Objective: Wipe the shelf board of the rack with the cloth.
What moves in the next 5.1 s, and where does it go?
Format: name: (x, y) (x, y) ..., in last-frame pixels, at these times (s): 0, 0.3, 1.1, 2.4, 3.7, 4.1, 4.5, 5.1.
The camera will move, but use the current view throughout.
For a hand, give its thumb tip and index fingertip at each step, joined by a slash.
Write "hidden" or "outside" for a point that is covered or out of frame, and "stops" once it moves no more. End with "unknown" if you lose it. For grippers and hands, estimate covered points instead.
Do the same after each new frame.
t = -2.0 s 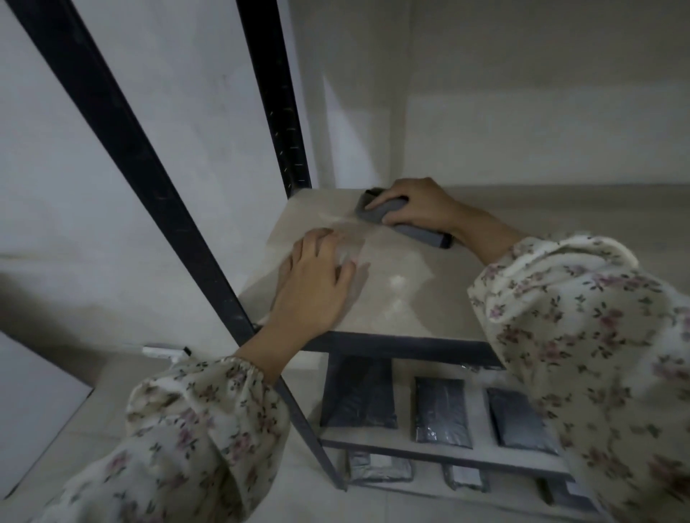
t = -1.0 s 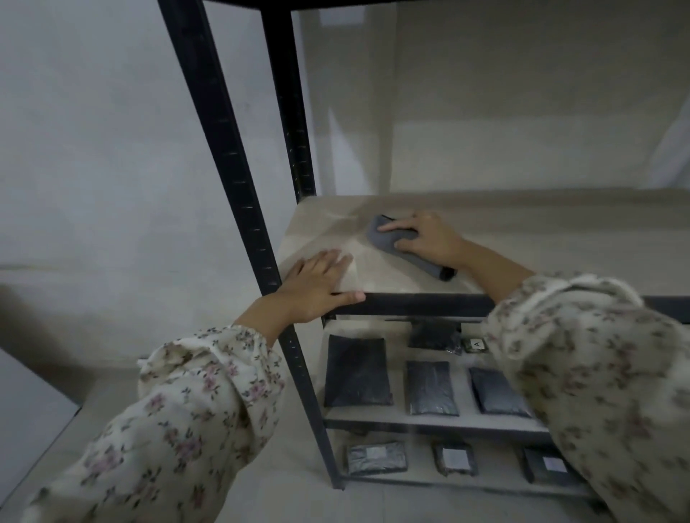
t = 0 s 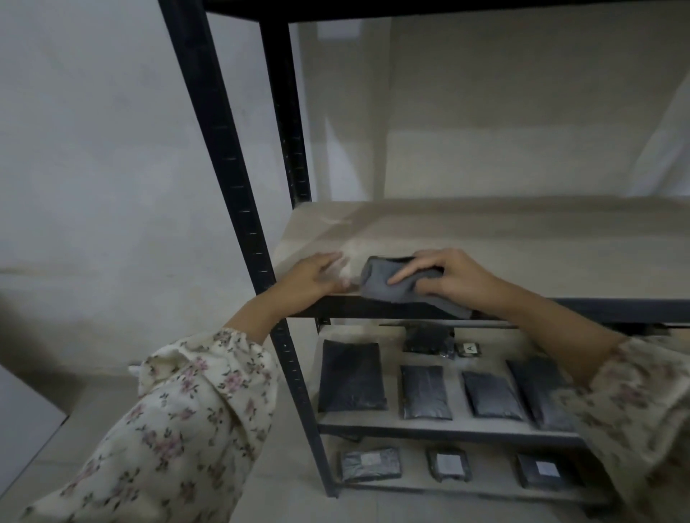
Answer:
gray cloth with black trim: (403, 286) (396, 214) (337, 192) (328, 207) (305, 225) (321, 247) (320, 242) (358, 255)
left hand: (350, 279)/(343, 252) (334, 252)/(326, 237) (335, 251)/(325, 243) (302, 198)/(315, 204) (306, 245)/(293, 226) (321, 255)/(312, 248) (316, 253)/(310, 240) (357, 256)/(353, 240)
right hand: (411, 290)/(389, 281) (394, 217)/(385, 207) (345, 195)/(321, 185) (334, 202)/(327, 195) (370, 249)/(363, 247) (369, 246)/(363, 245) (378, 264)/(376, 245) (393, 295)/(393, 245)

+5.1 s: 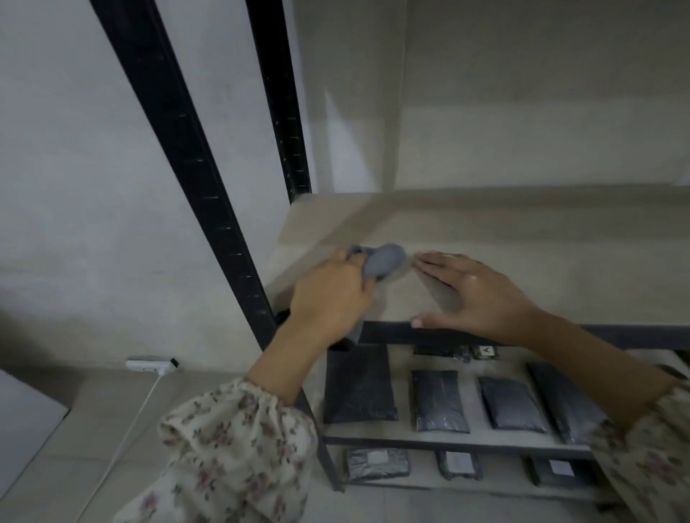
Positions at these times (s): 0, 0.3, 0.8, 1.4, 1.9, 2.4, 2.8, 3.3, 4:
gray cloth with black trim: (369, 267) (308, 225) (316, 215) (362, 277) (349, 228) (389, 298) (361, 229) (416, 277) (468, 269)
left hand: (369, 270)/(362, 248) (298, 241)/(288, 221) (303, 222)/(299, 210) (357, 278)/(363, 256) (353, 219)/(350, 214) (399, 298)/(405, 307) (378, 220)/(379, 209) (420, 284)/(425, 268) (434, 242)/(431, 250)
right hand: (415, 323)/(411, 254) (413, 321)/(411, 254) (415, 320)/(411, 256) (418, 325)/(413, 257) (431, 328)/(420, 259) (429, 331)/(425, 260) (461, 343)/(452, 259) (463, 341)/(459, 260) (462, 259)/(446, 268)

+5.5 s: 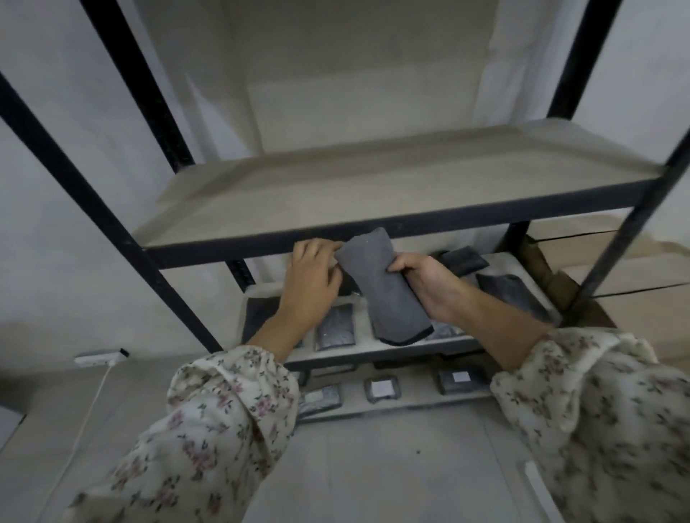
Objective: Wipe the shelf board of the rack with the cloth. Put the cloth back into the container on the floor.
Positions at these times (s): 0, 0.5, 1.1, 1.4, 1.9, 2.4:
gray cloth with black trim: (383, 287) (650, 385) outside outside (571, 493) (550, 489)
left hand: (333, 267)/(339, 249) (639, 366)/(619, 363) outside/(677, 355) outside/(664, 423) (575, 501)/(559, 469) (554, 507)/(543, 479)
right hand: (387, 269)/(367, 270) (666, 362)/(641, 360) outside outside/(674, 429) (587, 520)/(564, 469) (560, 517)/(550, 477)

